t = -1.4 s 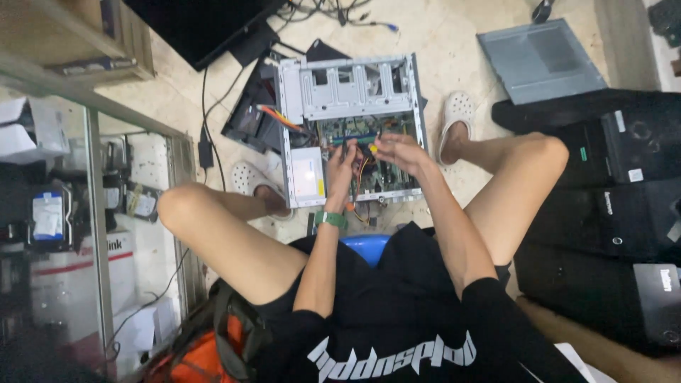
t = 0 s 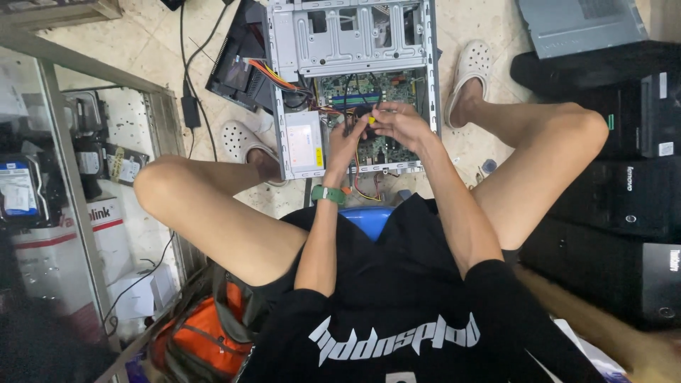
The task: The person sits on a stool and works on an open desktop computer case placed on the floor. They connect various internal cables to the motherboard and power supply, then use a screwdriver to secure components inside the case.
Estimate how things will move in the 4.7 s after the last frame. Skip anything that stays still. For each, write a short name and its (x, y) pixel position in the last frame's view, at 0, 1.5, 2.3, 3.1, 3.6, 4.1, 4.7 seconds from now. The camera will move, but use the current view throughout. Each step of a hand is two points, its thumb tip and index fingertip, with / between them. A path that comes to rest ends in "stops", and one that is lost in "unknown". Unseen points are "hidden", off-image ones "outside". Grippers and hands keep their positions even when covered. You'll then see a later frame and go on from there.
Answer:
black SATA cable with yellow connector: (372, 117) (375, 106) (392, 90) (388, 94) (397, 90) (405, 87) (407, 83)
black flat data cable: (346, 115) (356, 104) (352, 102) (345, 101) (347, 103) stops
left hand: (365, 115)/(367, 129) (380, 116)/(379, 118) (376, 108)/(368, 98) (366, 110)/(362, 98) (365, 114)/(362, 101) (360, 119)/(356, 105) (358, 118)/(356, 105)
right hand: (371, 110)/(374, 106) (372, 115)/(375, 106) (384, 97)/(390, 89) (384, 100)/(387, 93) (410, 91)/(414, 96) (414, 89)/(408, 84) (416, 83)/(416, 79)

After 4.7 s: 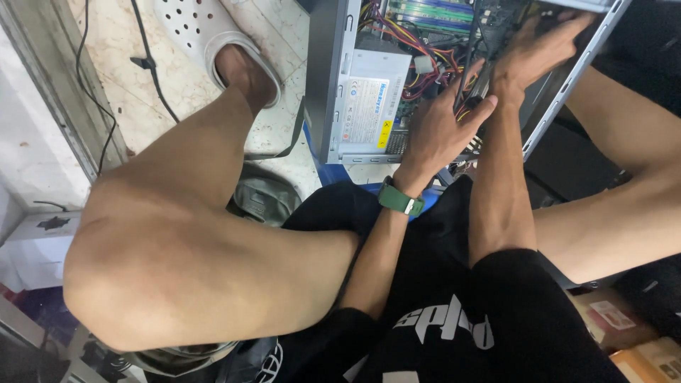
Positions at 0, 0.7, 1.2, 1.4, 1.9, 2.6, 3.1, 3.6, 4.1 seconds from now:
black SATA cable with yellow connector: (537, 13) hidden hidden hidden hidden hidden hidden hidden (522, 23)
right hand: (548, 18)/(560, 18) (541, 11)/(570, 7) (538, 15)/(559, 12) (531, 25)/(549, 24) (532, 22)/(530, 30) (531, 20)/(536, 23) (551, 38)/(545, 15) (528, 18)/(530, 39) (513, 22)/(502, 45)

